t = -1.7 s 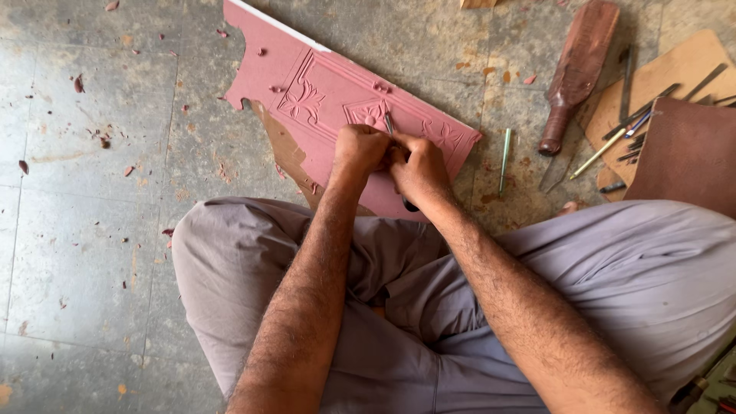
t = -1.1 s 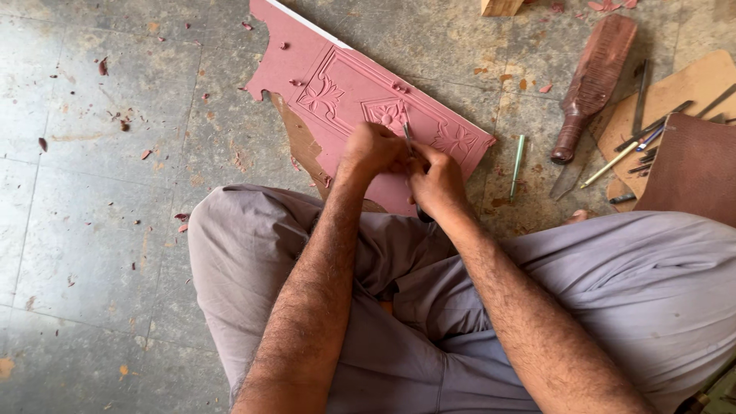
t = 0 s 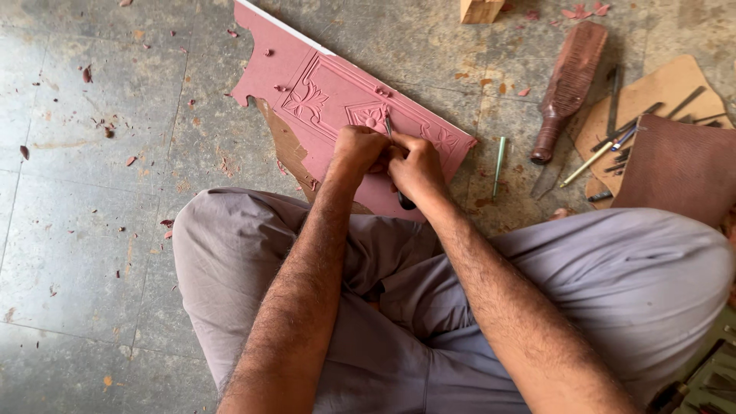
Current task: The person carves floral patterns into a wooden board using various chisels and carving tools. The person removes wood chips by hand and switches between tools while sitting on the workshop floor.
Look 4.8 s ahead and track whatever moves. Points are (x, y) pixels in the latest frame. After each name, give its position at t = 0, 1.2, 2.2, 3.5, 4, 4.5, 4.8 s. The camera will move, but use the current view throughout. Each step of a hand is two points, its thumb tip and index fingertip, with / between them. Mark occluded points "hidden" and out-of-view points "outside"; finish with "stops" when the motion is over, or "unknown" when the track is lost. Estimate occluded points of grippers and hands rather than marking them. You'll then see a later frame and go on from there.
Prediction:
narrow black-handled chisel: (396, 155) (392, 138) (392, 155) (389, 164) (387, 162) stops
right hand: (392, 152)/(390, 136) (392, 137)/(390, 120) (385, 148)/(376, 136) (382, 152)/(373, 142) (380, 149)/(371, 139) stops

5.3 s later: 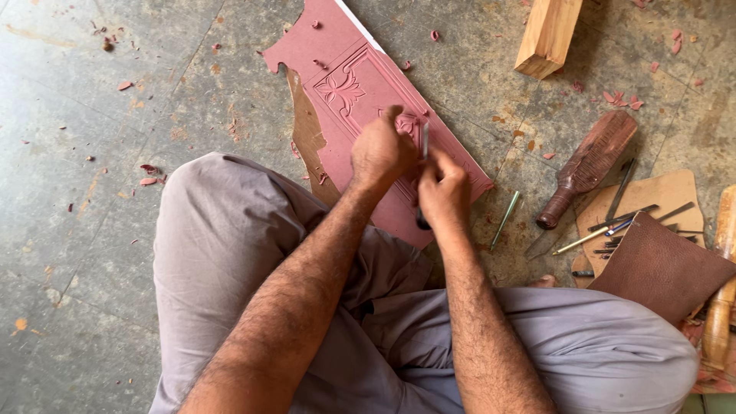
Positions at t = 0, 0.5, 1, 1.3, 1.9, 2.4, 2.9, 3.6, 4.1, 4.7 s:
left hand: (406, 142)/(399, 115) (417, 146)/(414, 153) (418, 144)/(415, 152) (417, 146)/(416, 152) (413, 148)/(414, 155) (417, 143)/(417, 149) (419, 143)/(420, 149) (404, 137)/(404, 143) (411, 148)/(410, 151) (413, 146)/(411, 151)
right hand: (430, 167)/(427, 149) (418, 161)/(410, 150) (420, 162)/(421, 148) (419, 160)/(417, 142) (415, 157)/(405, 151) (421, 158)/(415, 148) (423, 157)/(417, 144) (421, 167)/(415, 142) (417, 165)/(413, 149) (420, 165)/(411, 147)

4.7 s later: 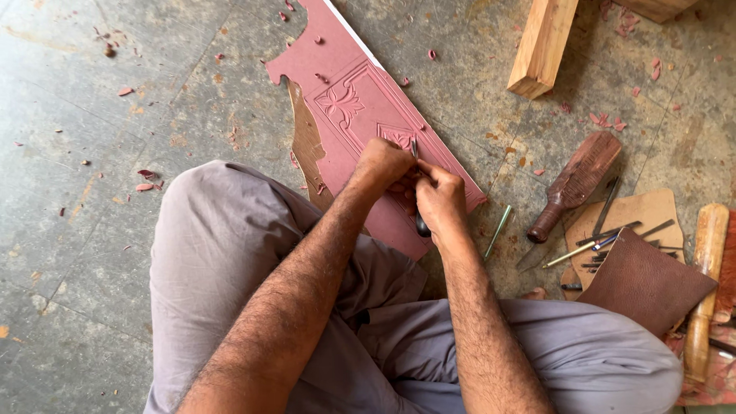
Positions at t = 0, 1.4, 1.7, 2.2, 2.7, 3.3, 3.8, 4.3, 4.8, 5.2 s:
narrow black-handled chisel: (419, 185) (419, 186) (410, 184) (413, 183) (416, 175) (442, 147) (419, 176) (425, 179) (415, 182) (432, 169)
left hand: (413, 159)/(410, 164) (399, 151)/(397, 152) (403, 161)/(403, 164) (407, 155)/(407, 160) (409, 150)/(408, 154) (401, 154)/(405, 126) (409, 154)/(409, 162) (411, 155)/(414, 162) (406, 158)/(405, 166) (417, 146)/(419, 158)
right hand: (421, 178)/(411, 160) (417, 180)/(413, 157) (410, 174)/(403, 159) (418, 174)/(406, 158) (417, 173)/(413, 157) (434, 137)/(436, 122) (422, 174)/(416, 156) (428, 175)/(423, 160) (415, 175)/(413, 158) (424, 161)/(422, 155)

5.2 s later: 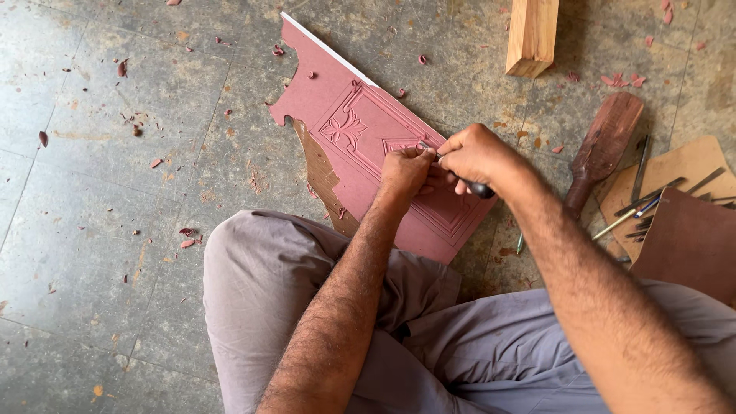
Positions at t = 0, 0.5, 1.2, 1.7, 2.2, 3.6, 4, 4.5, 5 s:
narrow black-handled chisel: (452, 169) (460, 172) (417, 105) (380, 113) (380, 114) (478, 153) (491, 149) (447, 174) (443, 172)
left hand: (432, 150)/(437, 161) (423, 170)/(416, 139) (415, 126)/(415, 119) (404, 126)/(394, 111) (406, 130)/(395, 115) (418, 170)/(416, 155) (402, 166)/(389, 132) (434, 152)/(440, 167) (429, 149)/(435, 162)
right hand: (442, 164)/(439, 158) (452, 171)/(453, 154) (423, 92)/(417, 76) (365, 99)/(337, 64) (368, 95)/(339, 70) (506, 152)/(522, 135) (536, 162)/(543, 146) (462, 185)/(455, 173) (445, 188)/(444, 168)

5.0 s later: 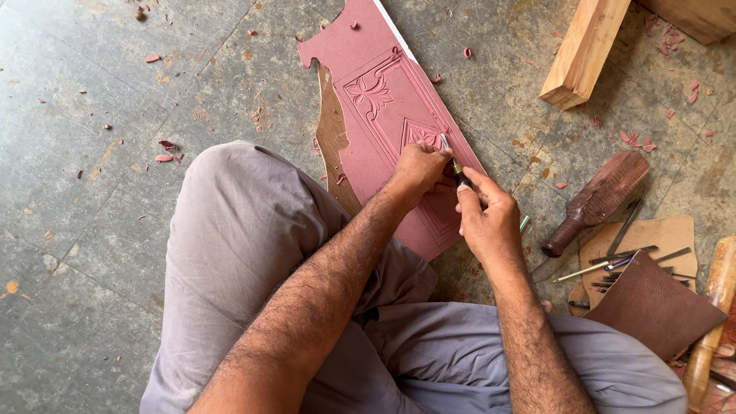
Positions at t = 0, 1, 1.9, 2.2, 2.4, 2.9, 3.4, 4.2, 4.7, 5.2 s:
narrow black-handled chisel: (459, 175) (462, 170) (462, 169) (465, 167) (463, 167) (491, 163) (535, 149) (508, 161) (593, 156) (724, 254)
left hand: (450, 148)/(451, 162) (449, 147)/(454, 159) (447, 146)/(452, 158) (453, 145)/(458, 159) (449, 148)/(456, 159) (427, 120)/(424, 91) (393, 89)/(398, 57) (395, 219)/(388, 210) (407, 229)/(401, 219) (417, 231)/(400, 216)
right hand: (461, 191)/(464, 171) (466, 178)/(466, 162) (463, 184)/(471, 164) (467, 185)/(475, 164) (467, 185)/(473, 162) (489, 175)/(499, 156) (532, 169)/(539, 152) (501, 189)/(504, 182) (568, 180)/(572, 181) (723, 244)/(717, 250)

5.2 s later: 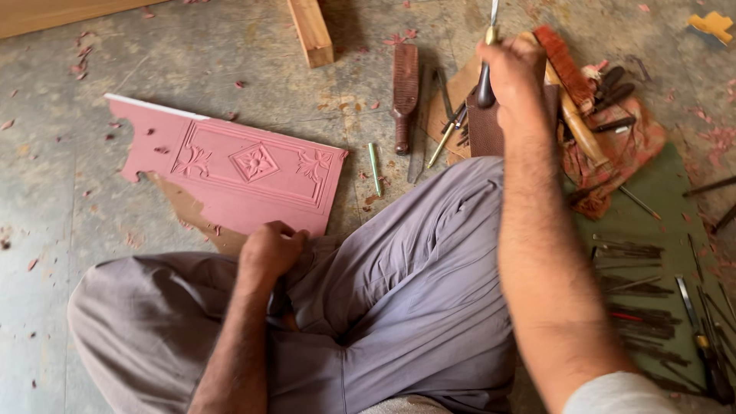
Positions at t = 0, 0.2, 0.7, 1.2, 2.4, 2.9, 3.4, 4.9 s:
narrow black-handled chisel: (490, 48) (516, 105) (597, 265) (580, 289) hidden hidden hidden hidden
wide flat chisel with dark handle: (700, 339) (700, 339) (700, 339) (700, 339) (700, 339) hidden hidden (177, 140)
left hand: (304, 233)/(291, 233) (265, 235)/(261, 233) (240, 279)/(228, 262) (251, 280)/(237, 263) (268, 264)/(255, 251) (279, 258)/(269, 240) (339, 284)/(344, 271) (270, 268)/(260, 272)
right hand: (480, 44)/(485, 50) (510, 114)/(514, 117) (588, 262)/(594, 262) (572, 293)/(585, 288) (567, 338)/(580, 345) unknown

